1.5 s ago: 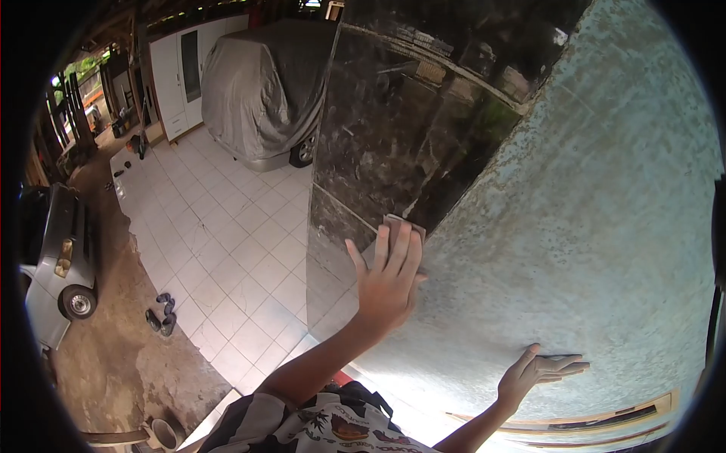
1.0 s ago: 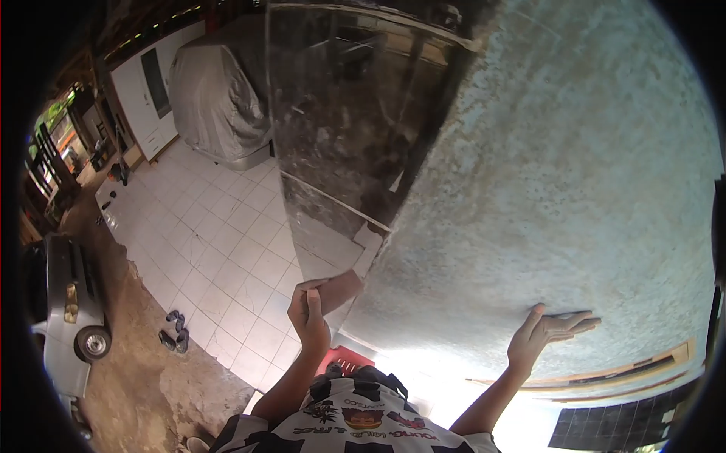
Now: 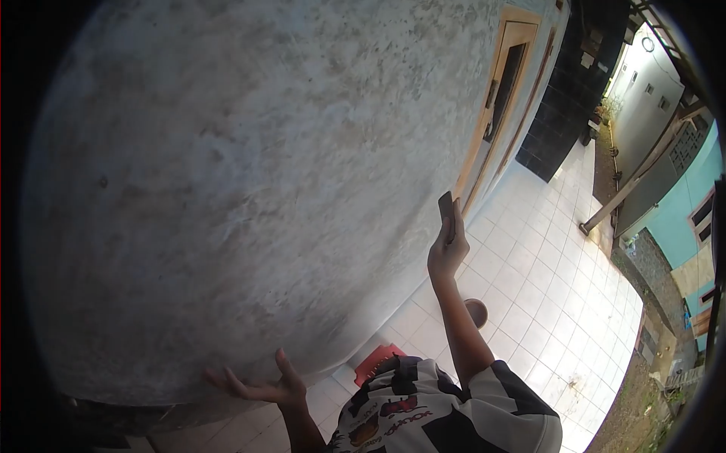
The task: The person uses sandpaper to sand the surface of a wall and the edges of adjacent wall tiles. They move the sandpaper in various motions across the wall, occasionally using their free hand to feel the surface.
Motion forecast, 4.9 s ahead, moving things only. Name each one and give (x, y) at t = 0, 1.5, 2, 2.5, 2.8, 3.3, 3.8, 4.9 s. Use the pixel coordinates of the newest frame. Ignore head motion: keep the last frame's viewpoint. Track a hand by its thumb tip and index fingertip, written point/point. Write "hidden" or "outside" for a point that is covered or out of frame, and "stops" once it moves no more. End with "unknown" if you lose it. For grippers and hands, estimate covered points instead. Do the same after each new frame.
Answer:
folded brown sandpaper: (447, 212) (359, 283) (349, 293) (332, 297) (329, 288) (328, 286) (328, 291) (328, 276)
left hand: (275, 351)/(221, 362) (288, 335)/(204, 354) (289, 341)/(209, 354) (293, 337)/(209, 351) stops
right hand: (446, 219)/(458, 199) (356, 311)/(368, 271) (346, 317)/(360, 279) (332, 324)/(340, 286) (325, 316)/(326, 283) (318, 315)/(319, 286) (316, 321)/(318, 291) (317, 312)/(311, 283)

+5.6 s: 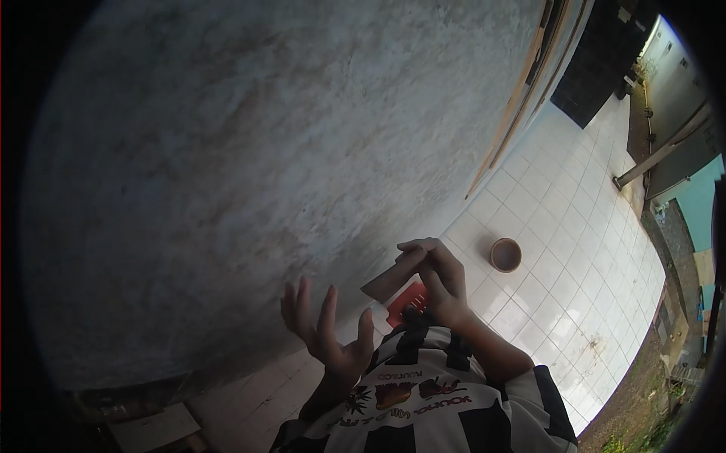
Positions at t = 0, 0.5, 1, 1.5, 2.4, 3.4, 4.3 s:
folded brown sandpaper: (389, 282) (389, 260) (396, 207) (398, 206) (390, 188) (365, 289) (462, 163)
left hand: (363, 306)/(311, 290) (374, 294)/(363, 280) (251, 327)/(206, 340) (275, 316)/(232, 326) (276, 316)/(237, 329) (368, 322)/(364, 286) (300, 337)/(249, 306)
right hand: (423, 268)/(407, 245) (387, 259)/(382, 247) (386, 194)/(401, 194) (385, 193)/(401, 195) (400, 207)/(384, 177) (386, 322)/(375, 279) (463, 178)/(472, 139)

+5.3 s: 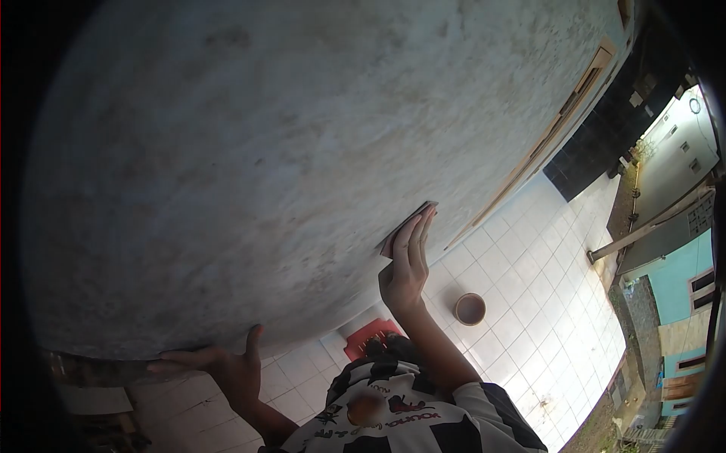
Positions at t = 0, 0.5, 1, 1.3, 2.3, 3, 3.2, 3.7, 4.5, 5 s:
folded brown sandpaper: (404, 228) (402, 229) (388, 240) (381, 243) (425, 216) (455, 198) (446, 203) (453, 200) (461, 195) (436, 208)
left hand: (242, 327)/(182, 334) (246, 328)/(192, 334) (252, 325)/(204, 328) (249, 326)/(203, 328) (253, 327)/(193, 333) (242, 330)/(196, 335) (240, 330)/(196, 336) (233, 330)/(190, 337) (235, 334)/(195, 340) (236, 330)/(205, 337)
right hand: (401, 252)/(406, 212) (404, 259)/(412, 212) (389, 271)/(394, 223) (391, 270)/(400, 221) (417, 254)/(447, 207) (446, 230)/(476, 190) (437, 239)/(463, 198) (439, 231)/(462, 196) (449, 221)/(480, 189) (427, 239)/(453, 204)

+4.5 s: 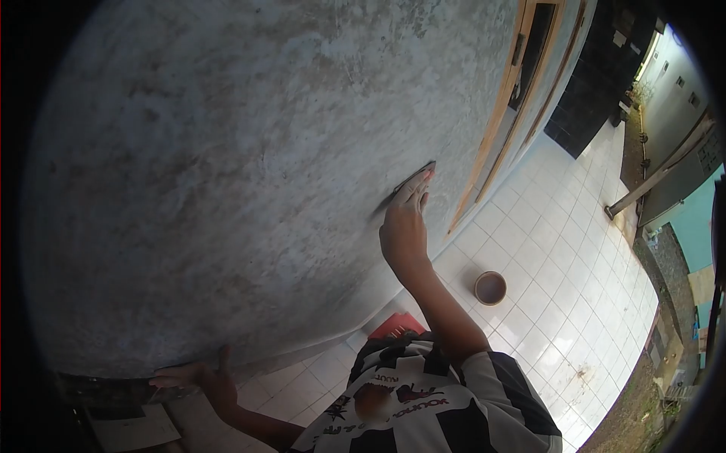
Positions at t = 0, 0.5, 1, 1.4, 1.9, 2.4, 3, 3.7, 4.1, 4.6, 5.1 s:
folded brown sandpaper: (408, 183) (377, 205) (407, 187) (395, 193) (401, 197) (388, 204) (390, 201) (401, 193) (424, 176) (319, 325) (341, 321)
left hand: (224, 349)/(197, 358) (224, 346)/(205, 355) (227, 348)/(207, 359) (228, 347)/(210, 356) (230, 347)/(211, 352) (233, 345)/(205, 356) (234, 343)/(205, 350) (233, 340)/(203, 350) (233, 346)/(203, 355) (221, 338)/(169, 359) (342, 342)/(335, 313)
right hand: (403, 214)/(428, 173) (377, 238)/(392, 197) (398, 223)/(423, 180) (386, 232)/(410, 188) (393, 238)/(414, 195) (385, 243)/(403, 198) (390, 233)/(408, 191) (404, 218)/(426, 176) (411, 217)/(432, 180) (361, 346)/(323, 318) (364, 336)/(350, 325)

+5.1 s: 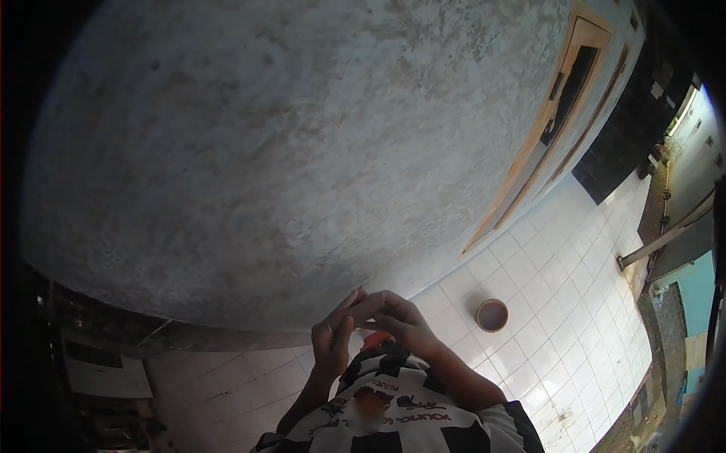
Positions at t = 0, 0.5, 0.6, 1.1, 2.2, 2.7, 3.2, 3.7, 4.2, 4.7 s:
folded brown sandpaper: (354, 301) (303, 237) (309, 222) (329, 213) (313, 197) (322, 207) (330, 234) (337, 229) (327, 211) (319, 203)
left hand: (352, 319)/(350, 293) (314, 250)/(290, 225) (329, 240)/(312, 209) (331, 238)/(330, 196) (321, 232)/(322, 177) (333, 239)/(331, 192) (343, 260)/(342, 220) (351, 256)/(348, 217) (341, 241)/(335, 197) (336, 231)/(334, 188)
right hand: (372, 321)/(361, 308) (413, 293)/(411, 277) (414, 296)/(411, 280) (426, 295)/(425, 280) (378, 257)/(409, 221) (380, 256)/(411, 221) (381, 256)/(413, 222) (372, 251)/(410, 221) stops

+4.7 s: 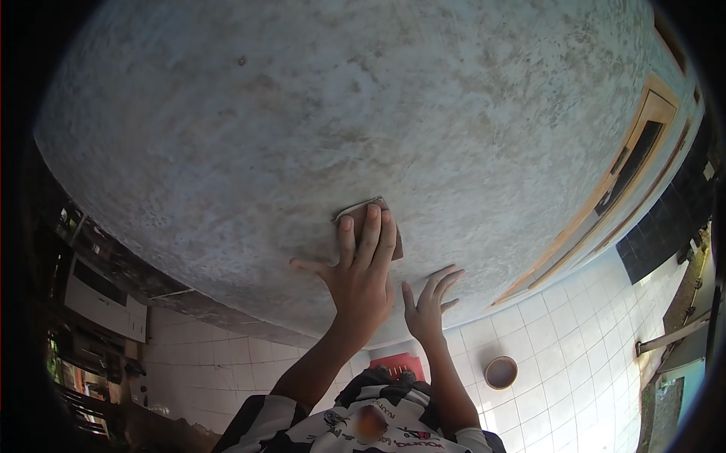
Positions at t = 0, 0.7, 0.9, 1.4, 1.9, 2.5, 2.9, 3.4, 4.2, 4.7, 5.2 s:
folded brown sandpaper: (369, 229) (400, 275) (428, 309) (511, 255) (460, 209) (466, 206) (455, 211) (466, 213) (449, 218) (480, 204) (478, 208)
left hand: (377, 259)/(387, 219) (401, 307)/(414, 270) (400, 335)/(416, 318) (308, 318)/(295, 303) (257, 290)/(198, 289) (276, 301)/(198, 290) (277, 298)/(201, 289) (276, 297)/(198, 287) (273, 297)/(250, 293) (273, 298)/(248, 292) (272, 300)/(221, 287)
right hand: (404, 285)/(449, 268) (417, 297)/(457, 275) (447, 330)/(435, 295) (510, 264)/(533, 245) (448, 236)/(468, 201) (452, 251)/(471, 197) (441, 246)/(468, 198) (444, 257)/(480, 211) (435, 255)/(470, 213) (455, 245)/(497, 209) (460, 245)/(496, 210)

